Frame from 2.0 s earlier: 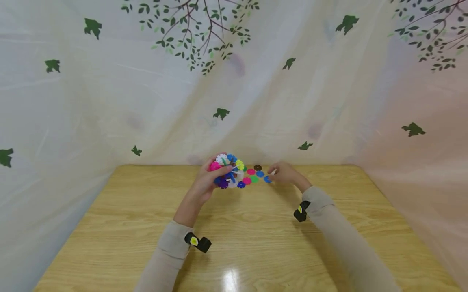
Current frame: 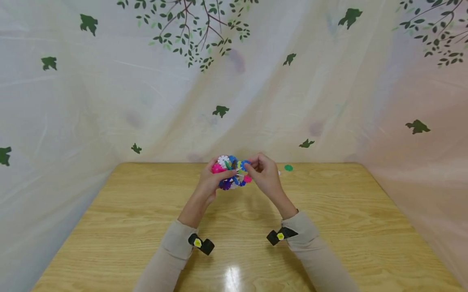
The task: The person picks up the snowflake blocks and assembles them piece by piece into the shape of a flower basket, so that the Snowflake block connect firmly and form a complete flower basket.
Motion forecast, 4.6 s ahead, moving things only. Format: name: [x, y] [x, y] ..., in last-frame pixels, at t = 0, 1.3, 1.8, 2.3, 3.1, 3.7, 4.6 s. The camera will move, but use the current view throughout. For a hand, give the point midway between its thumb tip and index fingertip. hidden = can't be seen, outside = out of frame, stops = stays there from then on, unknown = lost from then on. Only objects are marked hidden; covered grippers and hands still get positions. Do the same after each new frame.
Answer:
light blue snowflake block: [245, 165] [244, 168] [245, 172] [245, 174] [244, 177] [244, 180] [235, 179]
white snowflake block: hidden hidden [276, 173] [276, 174] [248, 164] [247, 169] [243, 172]
left hand: [233, 165] [228, 156] [230, 158] [231, 159] [231, 161] [233, 163] [229, 155]
right hand: [246, 165] [253, 160] [274, 171] [276, 176] [250, 162] [247, 167] [244, 169]

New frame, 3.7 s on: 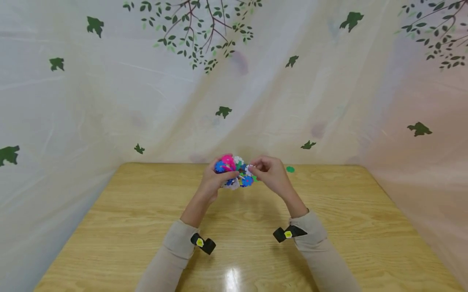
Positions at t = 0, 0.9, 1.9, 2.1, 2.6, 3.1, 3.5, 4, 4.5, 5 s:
light blue snowflake block: [246, 181] [237, 180] [229, 182] [229, 184] [228, 186] [229, 185] [232, 185] [233, 186] [232, 177] [224, 178]
white snowflake block: [249, 170] [245, 173] [239, 178] [240, 180] [239, 181] [239, 180] [241, 180] [242, 181] [242, 175] [233, 178]
light blue snowflake block: hidden hidden [261, 173] [261, 173] [261, 176] [251, 166] [245, 168] [245, 168] [247, 165] [241, 169]
left hand: [236, 164] [232, 156] [228, 159] [229, 160] [230, 161] [230, 161] [230, 161] [231, 162] [229, 155] [226, 156]
right hand: [249, 168] [246, 170] [265, 173] [263, 173] [262, 177] [251, 166] [246, 167] [245, 168] [249, 164] [245, 166]

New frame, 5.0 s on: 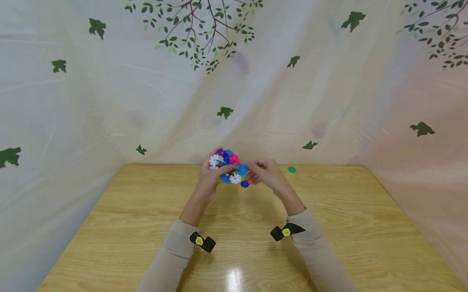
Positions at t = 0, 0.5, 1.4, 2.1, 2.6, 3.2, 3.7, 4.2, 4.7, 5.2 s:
light blue snowflake block: [243, 170] [238, 168] [243, 176] [244, 177] [246, 178] [247, 180] [247, 177] [248, 172] [244, 175] [243, 175]
light green snowflake block: [258, 180] [258, 180] [258, 182] [261, 174] [250, 166] [249, 168] [249, 166] [252, 162] [247, 166] [247, 168]
left hand: [228, 156] [223, 155] [231, 161] [232, 161] [233, 162] [235, 163] [233, 159] [234, 158] [230, 160] [228, 159]
right hand: [247, 166] [256, 176] [259, 183] [261, 171] [251, 164] [248, 168] [249, 166] [253, 162] [250, 164] [248, 163]

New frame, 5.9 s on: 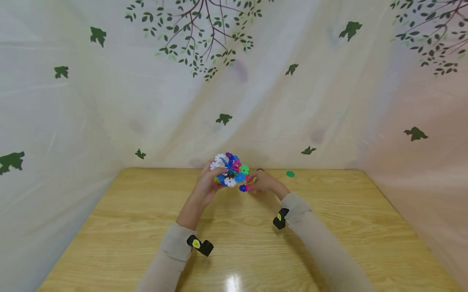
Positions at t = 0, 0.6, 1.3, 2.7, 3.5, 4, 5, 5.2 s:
multicolored snowflake block basket: [229, 170] [233, 173] [235, 175] [237, 179] [239, 179] [239, 181] [236, 177] [236, 173]
light blue snowflake block: [221, 178] [225, 181] [227, 185] [229, 189] [230, 189] [231, 191] [228, 187] hidden
white snowflake block: [230, 182] [233, 184] [235, 188] [236, 193] [239, 191] [239, 194] [236, 190] [236, 186]
light blue snowflake block: [240, 178] [243, 180] [246, 185] [247, 190] [250, 188] [249, 190] [246, 187] [247, 184]
light green snowflake block: [244, 170] [249, 172] [250, 176] [252, 182] [254, 180] [254, 182] [251, 179] [252, 176]
bright pink snowflake block: [249, 187] [257, 187] [252, 165] [252, 169] [251, 170] [250, 171] [249, 168] [250, 166]
left hand: [225, 163] [230, 167] [233, 170] [235, 174] [236, 174] [237, 176] [234, 169] [231, 163]
right hand: [249, 187] [257, 184] [252, 163] [252, 168] [250, 168] [251, 169] [250, 167] [252, 166]

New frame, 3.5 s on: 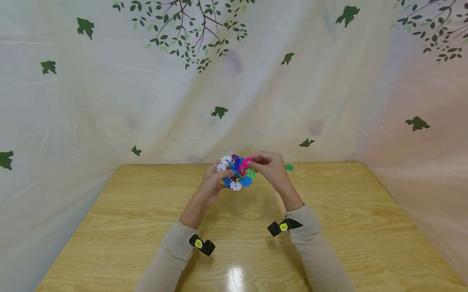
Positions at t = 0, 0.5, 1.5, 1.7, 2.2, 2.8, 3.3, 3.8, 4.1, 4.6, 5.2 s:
multicolored snowflake block basket: [235, 173] [236, 175] [232, 171] [232, 167] [229, 163] [224, 164] [223, 165] [226, 167] stops
white snowflake block: [235, 185] [236, 188] [232, 184] [233, 180] [228, 177] hidden hidden hidden hidden hidden hidden
light blue snowflake block: [246, 182] [246, 184] [242, 180] [243, 177] [236, 175] [226, 177] [222, 175] [222, 179] stops
light green snowflake block: [251, 174] [250, 176] [248, 172] [248, 169] [243, 170] [236, 174] [232, 173] [233, 179] stops
bright pink snowflake block: [247, 163] [247, 164] [246, 161] [247, 159] [245, 160] [240, 163] [237, 165] [240, 172] stops
dark blue snowflake block: [241, 183] [241, 183] [241, 183] [241, 183] [241, 183] [241, 183] [241, 183] [241, 183] [242, 183] [244, 188] [247, 192]
left hand: [233, 167] [234, 169] [231, 163] [227, 156] [227, 157] [223, 157] [220, 156] [222, 157] stops
right hand: [247, 161] [247, 163] [246, 161] [248, 159] [247, 161] [241, 165] [244, 173] [244, 184] [245, 184] [244, 189] [247, 190]

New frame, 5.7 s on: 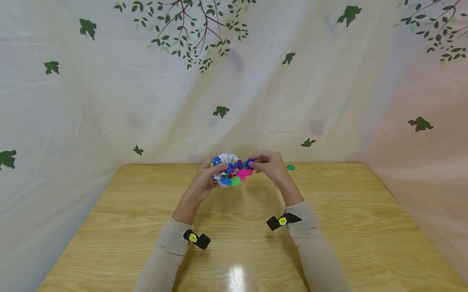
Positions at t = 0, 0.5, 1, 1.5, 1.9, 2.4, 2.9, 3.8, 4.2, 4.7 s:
multicolored snowflake block basket: [230, 170] [231, 171] [233, 172] [234, 174] [235, 175] [233, 171] [228, 164] [222, 165] [223, 165] [227, 168]
light blue snowflake block: [225, 181] [228, 182] [229, 185] [231, 188] [232, 188] [230, 184] hidden hidden hidden hidden
light green snowflake block: [235, 181] [237, 181] [239, 185] [240, 188] [242, 188] [240, 184] [231, 177] [219, 177] [219, 177] [222, 180]
bright pink snowflake block: [243, 174] [244, 175] [245, 179] [248, 182] [248, 182] [247, 176] [239, 175] [229, 177] [229, 177] [233, 180]
dark blue snowflake block: [249, 164] [247, 164] [245, 167] [248, 170] [247, 171] [245, 164] [242, 166] [236, 169] [236, 170] [240, 174]
pinkish red snowflake block: [249, 173] [249, 173] [249, 173] [249, 173] [249, 173] [249, 173] [249, 173] [249, 173] [248, 173] [253, 187]
right hand: [250, 162] [246, 160] [245, 163] [246, 166] [246, 166] [245, 162] [245, 163] [251, 170] [247, 176] [255, 188]

